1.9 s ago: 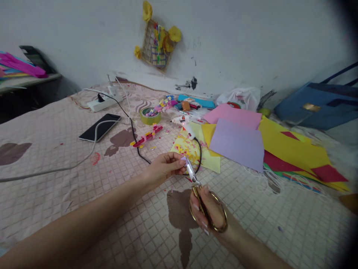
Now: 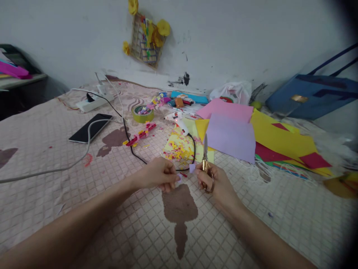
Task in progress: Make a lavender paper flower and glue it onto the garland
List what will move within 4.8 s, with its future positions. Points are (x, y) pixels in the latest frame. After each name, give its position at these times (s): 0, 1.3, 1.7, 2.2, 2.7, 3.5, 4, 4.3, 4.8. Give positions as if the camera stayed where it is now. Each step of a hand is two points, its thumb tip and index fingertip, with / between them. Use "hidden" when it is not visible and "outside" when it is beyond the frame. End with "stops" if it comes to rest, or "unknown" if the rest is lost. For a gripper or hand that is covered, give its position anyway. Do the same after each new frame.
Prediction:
gold-handled scissors: (205, 165) (200, 169) (200, 168) (200, 169) (203, 169) (190, 181) (190, 179) (189, 181) (190, 182)
small lavender paper piece: (192, 168) (188, 179) (189, 179) (190, 180) (181, 162) (174, 151) (176, 154) (177, 157) (178, 157)
left hand: (183, 179)/(176, 182) (190, 175)/(189, 182) (191, 179)/(190, 180) (190, 182)/(190, 181) (180, 163)/(182, 164) (171, 154)/(174, 154) (174, 156)/(177, 154) (176, 156)/(179, 156) (179, 158)/(179, 160)
right hand: (195, 170)/(196, 174) (191, 174)/(191, 179) (192, 173)/(192, 178) (190, 174)/(191, 178) (205, 168)/(192, 179) (198, 170)/(186, 200) (201, 169)/(188, 198) (199, 171)/(184, 199) (197, 174)/(187, 199)

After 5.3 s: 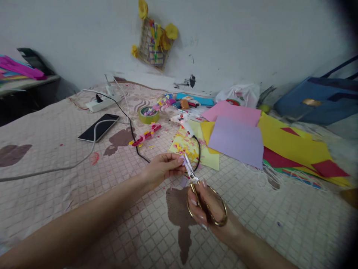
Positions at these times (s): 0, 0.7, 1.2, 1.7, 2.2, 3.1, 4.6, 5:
gold-handled scissors: (196, 188) (195, 190) (207, 176) (206, 175) (210, 173) stops
small lavender paper piece: (184, 160) (184, 160) (186, 165) (192, 176) (194, 175) (192, 172) (194, 176) (191, 170)
left hand: (185, 161)/(184, 162) (186, 161)/(183, 163) (187, 165)/(187, 167) (194, 176)/(191, 175) (193, 174)/(189, 175) (193, 173)/(189, 178) (195, 176)/(193, 182) (191, 171)/(189, 176)
right hand: (200, 181)/(193, 204) (199, 183)/(193, 206) (195, 179)/(196, 189) (194, 180)/(194, 183) (198, 178)/(199, 181) (199, 176)/(199, 186) (198, 177)/(202, 188) (205, 172)/(198, 185)

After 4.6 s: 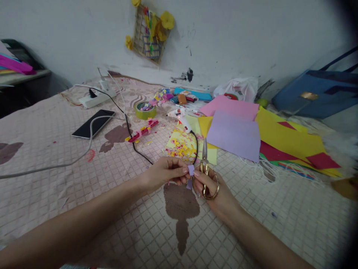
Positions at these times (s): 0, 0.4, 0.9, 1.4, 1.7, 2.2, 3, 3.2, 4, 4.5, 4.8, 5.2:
gold-handled scissors: (205, 168) (205, 167) (195, 180) (196, 177) (195, 178) (195, 177) (196, 179) (195, 179) (195, 181) (195, 182) stops
small lavender paper piece: (191, 170) (188, 164) (177, 147) (180, 150) (180, 150) (180, 152) (184, 154) stops
left hand: (192, 170)/(190, 176) (188, 166)/(186, 171) (175, 151)/(177, 151) (177, 152)/(177, 153) (179, 152)/(178, 155) (181, 156)/(181, 153) (182, 155)/(182, 159) (184, 157)/(182, 159) stops
right hand: (195, 171)/(199, 183) (202, 166)/(195, 179) (202, 169)/(191, 201) (203, 167)/(192, 197) (202, 169)/(192, 198) (206, 168)/(190, 196) (204, 171)/(189, 196) (204, 171)/(189, 196) (200, 176)/(188, 198) (200, 178)/(186, 200) (199, 179)/(188, 200) (197, 180)/(188, 202)

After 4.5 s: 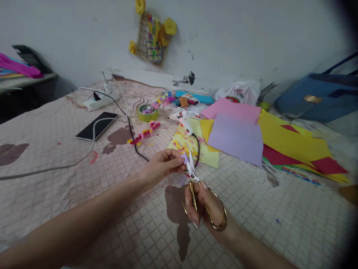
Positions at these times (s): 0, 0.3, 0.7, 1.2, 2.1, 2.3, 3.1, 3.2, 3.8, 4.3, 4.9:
gold-handled scissors: (196, 185) (196, 186) (196, 188) (195, 188) (206, 175) (209, 172) (208, 170) (208, 170) (207, 170) (206, 171) (204, 172)
small lavender paper piece: (185, 159) (185, 159) (184, 159) (184, 159) (184, 167) (185, 173) (185, 174) (185, 174) (185, 175) (184, 174) (191, 178)
left hand: (186, 160)/(182, 161) (186, 161)/(182, 162) (186, 161)/(182, 161) (185, 161)/(181, 161) (185, 168)/(184, 165) (185, 173)/(185, 170) (182, 173)/(187, 172) (182, 173)/(186, 171) (181, 173)/(187, 174) (183, 172)/(184, 173) (193, 176)/(191, 178)
right hand: (202, 182)/(188, 204) (201, 182)/(189, 204) (198, 184)/(190, 206) (197, 185)/(190, 207) (208, 174)/(199, 192) (212, 169)/(202, 187) (204, 167)/(200, 182) (204, 167)/(200, 182) (201, 169)/(199, 182) (195, 173)/(202, 186) (195, 179)/(196, 188)

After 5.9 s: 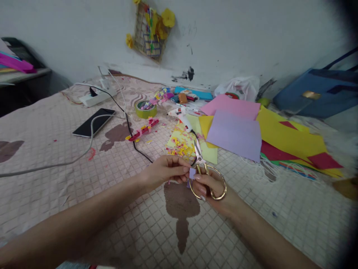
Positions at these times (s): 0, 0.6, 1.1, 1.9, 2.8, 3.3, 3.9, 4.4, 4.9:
gold-handled scissors: (202, 167) (201, 168) (203, 167) (192, 180) (196, 177) (195, 179) (195, 182) (194, 184) (193, 184)
small lavender paper piece: (192, 173) (191, 175) (186, 162) (177, 148) (183, 153) (182, 154) stops
left hand: (191, 170)/(191, 171) (192, 174)/(195, 172) (186, 163)/(186, 161) (177, 151)/(176, 150) (180, 155)/(183, 152) (184, 157)/(182, 154) (184, 158)/(182, 156) (183, 159)/(180, 156) (182, 160)/(179, 157)
right hand: (195, 175)/(202, 187) (194, 177)/(201, 188) (200, 166)/(195, 181) (200, 170)/(188, 201) (205, 168)/(195, 196) (201, 172)/(190, 198) (199, 176)/(191, 200) (196, 178)/(190, 203) (196, 179)/(191, 204)

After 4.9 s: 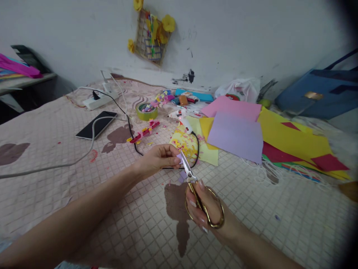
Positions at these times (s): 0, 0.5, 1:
gold-handled scissors: (193, 186) (202, 174) (219, 159)
small lavender paper piece: (180, 158) (188, 175) (206, 164)
left hand: (182, 162)/(179, 158) (191, 173)/(188, 174) (193, 181)/(191, 178)
right hand: (196, 181)/(191, 206) (189, 179)/(190, 179) (207, 164)/(208, 166)

